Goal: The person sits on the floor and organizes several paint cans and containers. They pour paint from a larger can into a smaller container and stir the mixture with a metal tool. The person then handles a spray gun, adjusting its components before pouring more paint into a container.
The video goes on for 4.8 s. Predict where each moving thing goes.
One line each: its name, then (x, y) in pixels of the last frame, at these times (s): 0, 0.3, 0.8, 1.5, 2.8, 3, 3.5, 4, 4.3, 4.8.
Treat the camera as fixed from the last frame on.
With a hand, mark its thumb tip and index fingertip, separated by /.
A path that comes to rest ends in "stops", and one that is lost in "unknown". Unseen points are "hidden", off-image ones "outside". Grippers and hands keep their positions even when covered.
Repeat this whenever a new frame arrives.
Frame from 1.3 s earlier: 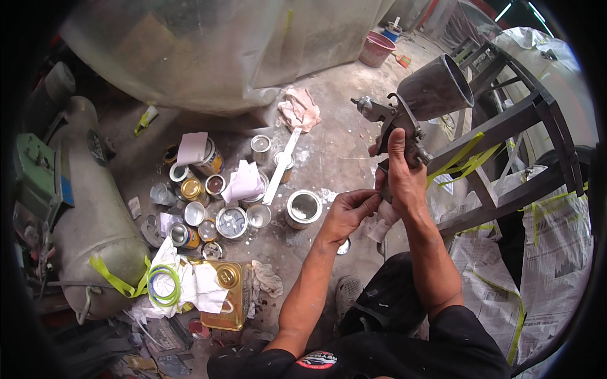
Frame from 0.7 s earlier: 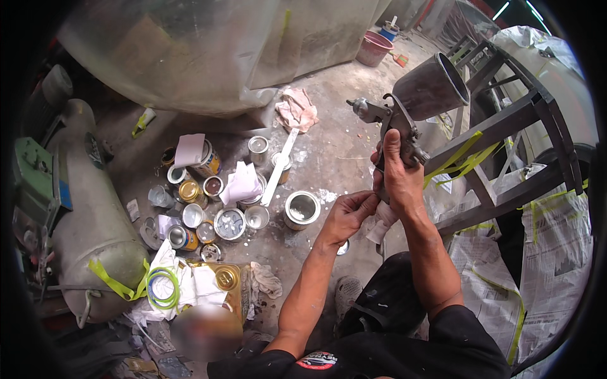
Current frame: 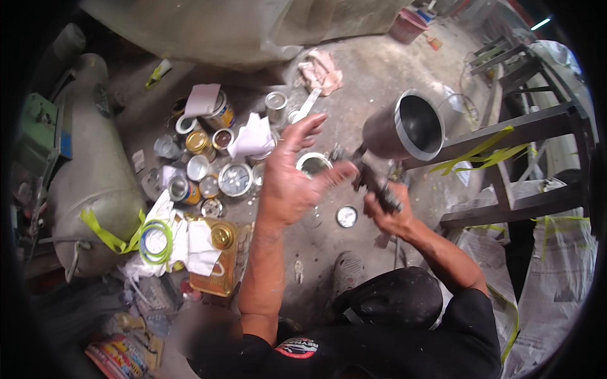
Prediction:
metal spray gun with paint cup: (391, 144) (329, 215) (290, 228) (295, 224) (333, 218) stops
yellow and blue open paint can: (313, 167) (313, 167) (313, 167) (328, 169) (385, 168) stops
left hand: (353, 168)/(321, 117) (355, 232)/(319, 180) (312, 235)/(272, 206) (315, 229)/(281, 206) (354, 229)/(316, 193) stops
right hand: (359, 197)/(359, 186) (317, 261)/(312, 246) (327, 205)/(347, 169) (313, 189)/(336, 159) (365, 193)/(398, 162) (369, 189)/(392, 166) (374, 183)/(387, 179) (374, 183)/(383, 190) stops

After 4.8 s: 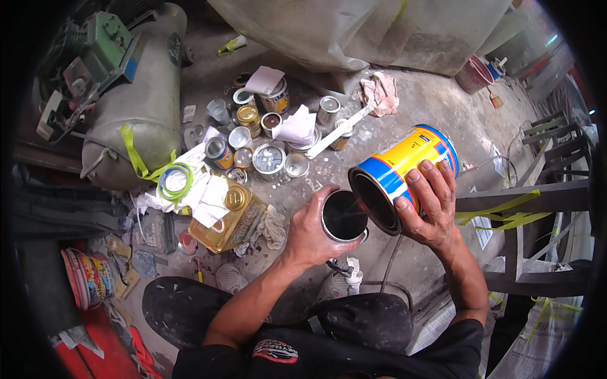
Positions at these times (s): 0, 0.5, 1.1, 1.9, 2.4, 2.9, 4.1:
metal spray gun with paint cup: (344, 217) (344, 217) (343, 216) (343, 216) (337, 215) (314, 211) (320, 211)
yellow and blue open paint can: (402, 178) (402, 178) (401, 177) (401, 175) (385, 178) (371, 173) (347, 165)
round grey spray cup lid: (363, 232) (363, 232) (363, 232) (363, 232) (363, 232) (363, 232) (386, 204)
left hand: (359, 235)/(336, 188) (359, 236)/(335, 188) (358, 235)/(334, 188) (357, 236)/(335, 188) (355, 233)/(332, 186) (334, 230)/(310, 183) (337, 231)/(314, 185)
right hand: (392, 199)/(393, 202) (389, 201)/(389, 206) (391, 198)/(383, 210) (391, 196)/(380, 220) (377, 204)/(422, 163) (353, 188)/(381, 171) (381, 203)/(395, 196)

